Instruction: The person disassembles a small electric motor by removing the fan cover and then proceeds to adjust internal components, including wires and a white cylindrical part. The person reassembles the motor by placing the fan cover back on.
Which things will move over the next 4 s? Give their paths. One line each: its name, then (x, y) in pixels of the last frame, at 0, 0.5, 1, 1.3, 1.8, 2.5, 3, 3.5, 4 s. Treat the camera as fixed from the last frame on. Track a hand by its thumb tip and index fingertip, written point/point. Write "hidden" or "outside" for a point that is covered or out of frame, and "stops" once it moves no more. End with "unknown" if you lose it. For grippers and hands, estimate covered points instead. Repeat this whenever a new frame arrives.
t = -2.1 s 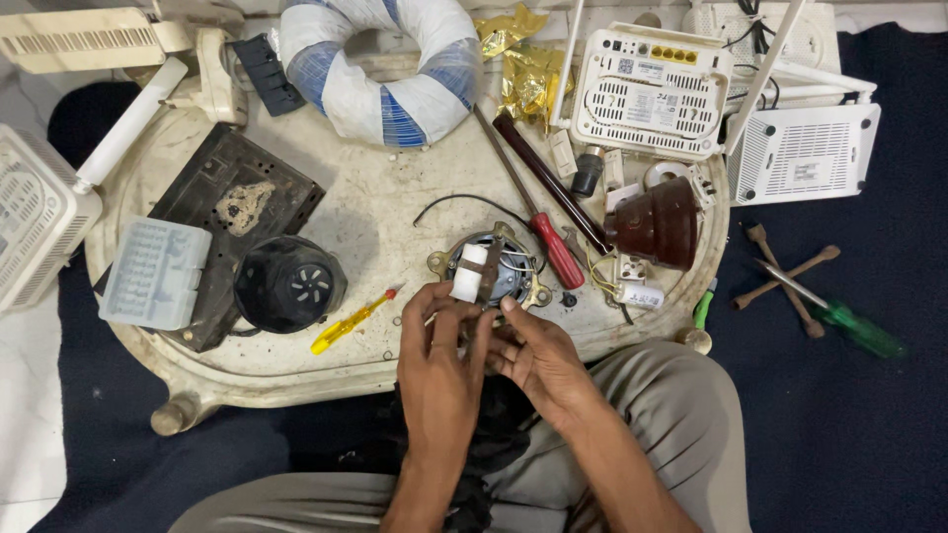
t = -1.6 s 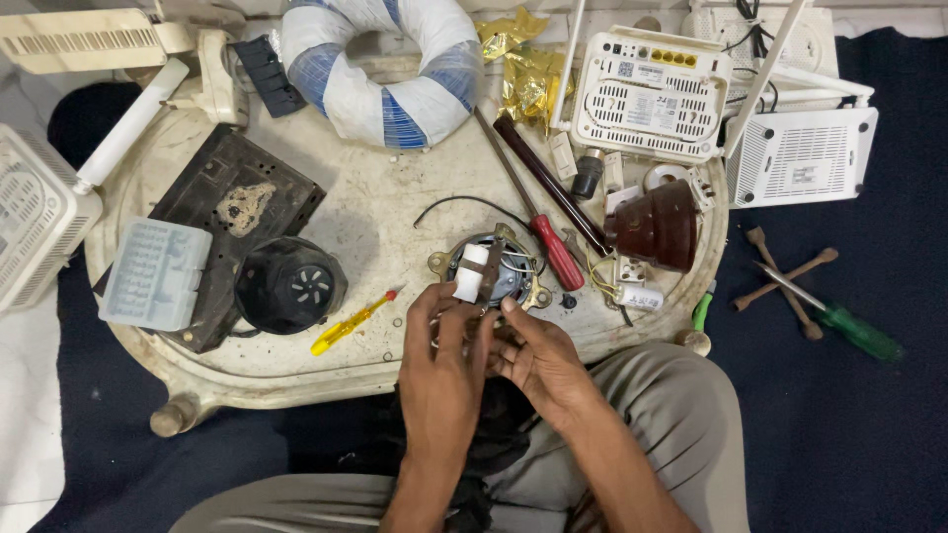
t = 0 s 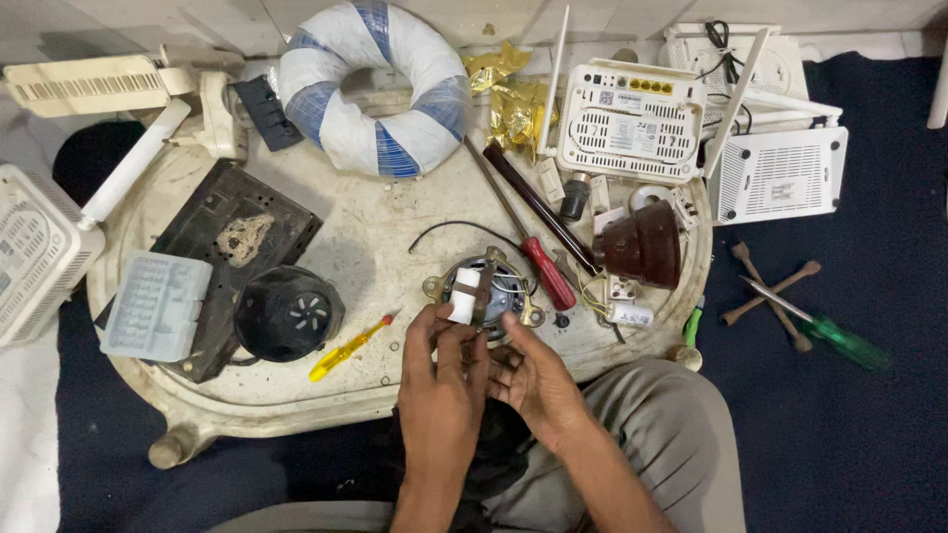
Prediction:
left hand: (480, 346)/(463, 330) (498, 353)/(479, 339) (491, 347)/(472, 333) (491, 350)/(470, 338) (487, 347)/(473, 335) (493, 347)/(473, 339) (488, 347)/(475, 324) (499, 347)/(468, 322) (491, 343)/(470, 331)
right hand: (513, 319)/(489, 331) (513, 310)/(487, 328) (503, 307)/(478, 331) (503, 305)/(478, 331) (503, 307)/(478, 324) (507, 303)/(480, 321) (512, 300)/(482, 318) (508, 298)/(482, 315) (504, 298)/(480, 324)

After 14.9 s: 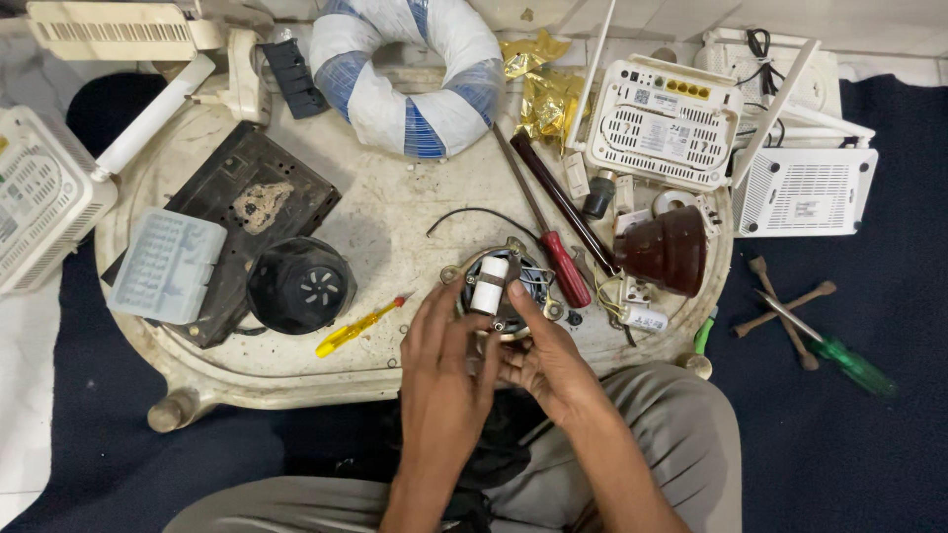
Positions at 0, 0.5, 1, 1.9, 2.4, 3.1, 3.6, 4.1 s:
small electric motor with white cylinder: (498, 287) (495, 279) (496, 282) (510, 285) (515, 295) stops
black octagonal vented fan cover: (301, 284) (301, 284) (302, 284) (448, 270) (478, 270) (486, 271) (460, 285) (476, 286)
left hand: (493, 340)/(483, 320) (456, 320)/(451, 295) (351, 310)/(340, 281) (411, 314)/(405, 273) (451, 324)/(436, 283) (510, 332)/(443, 256) (492, 336)/(441, 281) (495, 339)/(429, 264)
right hand: (520, 292)/(491, 311) (516, 293)/(492, 310) (514, 300)/(503, 317) (522, 299)/(504, 314) (521, 302)/(500, 313) (514, 312)/(505, 313) (504, 318)/(507, 309) (505, 339)/(502, 313)

